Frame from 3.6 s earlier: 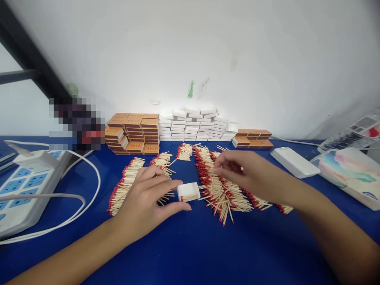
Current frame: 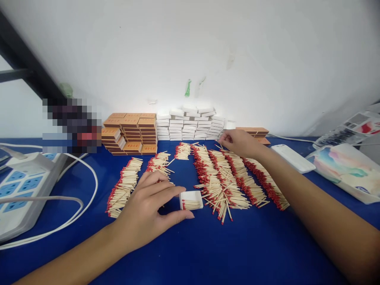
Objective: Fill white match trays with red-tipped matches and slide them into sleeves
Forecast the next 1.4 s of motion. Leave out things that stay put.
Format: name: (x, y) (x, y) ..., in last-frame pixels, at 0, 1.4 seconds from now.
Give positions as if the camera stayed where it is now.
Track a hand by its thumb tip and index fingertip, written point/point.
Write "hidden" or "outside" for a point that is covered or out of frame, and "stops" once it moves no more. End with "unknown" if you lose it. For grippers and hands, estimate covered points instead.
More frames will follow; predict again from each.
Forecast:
small bunch of red-tipped matches: (221, 146) (187, 192)
right hand: (222, 143)/(224, 146) (190, 195)/(195, 195)

